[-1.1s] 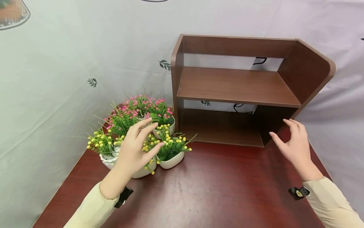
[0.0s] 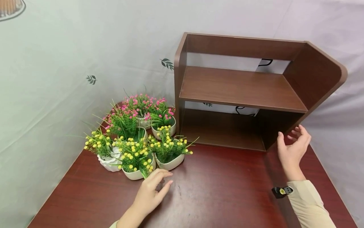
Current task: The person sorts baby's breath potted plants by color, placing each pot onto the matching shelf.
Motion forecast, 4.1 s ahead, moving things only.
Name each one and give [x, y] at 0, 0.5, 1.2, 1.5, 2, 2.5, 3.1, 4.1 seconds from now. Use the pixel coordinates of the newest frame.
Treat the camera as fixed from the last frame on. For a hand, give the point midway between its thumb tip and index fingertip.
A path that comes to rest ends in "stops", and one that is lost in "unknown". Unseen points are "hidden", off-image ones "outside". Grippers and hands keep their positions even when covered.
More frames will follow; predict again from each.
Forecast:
yellow baby's breath in oval cream pot: [170, 155] [170, 155] [170, 155] [170, 155] [170, 155] [170, 155] [179, 152] [184, 157]
left hand: [170, 179] [160, 175] [161, 170] [161, 169] [161, 165] [165, 161] [167, 159] [173, 164]
right hand: [291, 130] [288, 131] [285, 135] [283, 137] stops

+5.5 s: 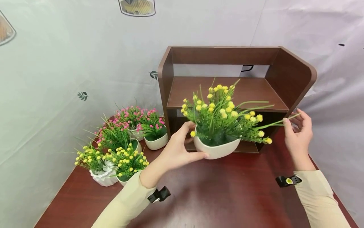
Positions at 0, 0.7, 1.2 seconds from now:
yellow baby's breath in oval cream pot: [218, 130] [238, 95] [247, 78]
left hand: [202, 141] [220, 105] [230, 89]
right hand: [293, 114] [293, 103] [293, 102]

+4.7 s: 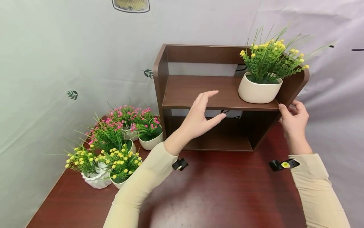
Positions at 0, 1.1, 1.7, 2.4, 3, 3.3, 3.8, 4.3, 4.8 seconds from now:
left hand: [221, 103] [182, 128] [160, 138] [137, 150] [117, 166] [109, 176] [107, 186] [114, 192] [109, 185]

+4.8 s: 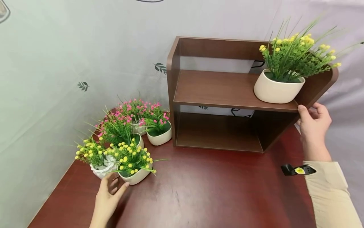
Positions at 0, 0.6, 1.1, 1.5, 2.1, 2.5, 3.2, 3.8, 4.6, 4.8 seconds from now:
yellow baby's breath in oval cream pot: [134, 165] [140, 163] [148, 168] [154, 171] [160, 175] [170, 171] [183, 160] [199, 139] [225, 99] [227, 88]
left hand: [116, 179] [123, 173] [132, 175] [137, 175] [143, 179] [149, 175] [159, 166] [181, 143] [208, 100] [210, 90]

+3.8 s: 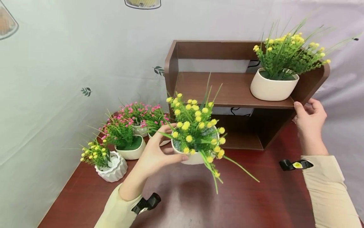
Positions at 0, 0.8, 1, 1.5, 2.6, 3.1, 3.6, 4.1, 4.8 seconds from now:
yellow baby's breath in oval cream pot: [196, 135] [220, 98] [222, 87] [226, 74] [235, 72] stops
left hand: [180, 141] [205, 100] [207, 90] [212, 76] [221, 74] [222, 72] [220, 76] [202, 94] [164, 130]

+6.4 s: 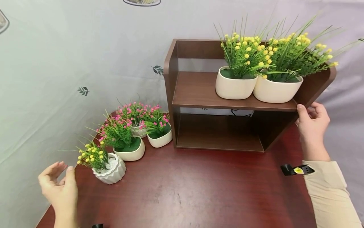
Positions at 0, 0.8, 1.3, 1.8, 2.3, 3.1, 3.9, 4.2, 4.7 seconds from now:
yellow baby's breath in ribbed white pot: [106, 166] [107, 166] [109, 169] [113, 174] [116, 176] [127, 176] [137, 178] [140, 176] [141, 174]
left hand: [58, 165] [93, 171] [95, 174] [103, 180] [105, 179] [120, 178] [131, 183] [133, 180] [135, 177]

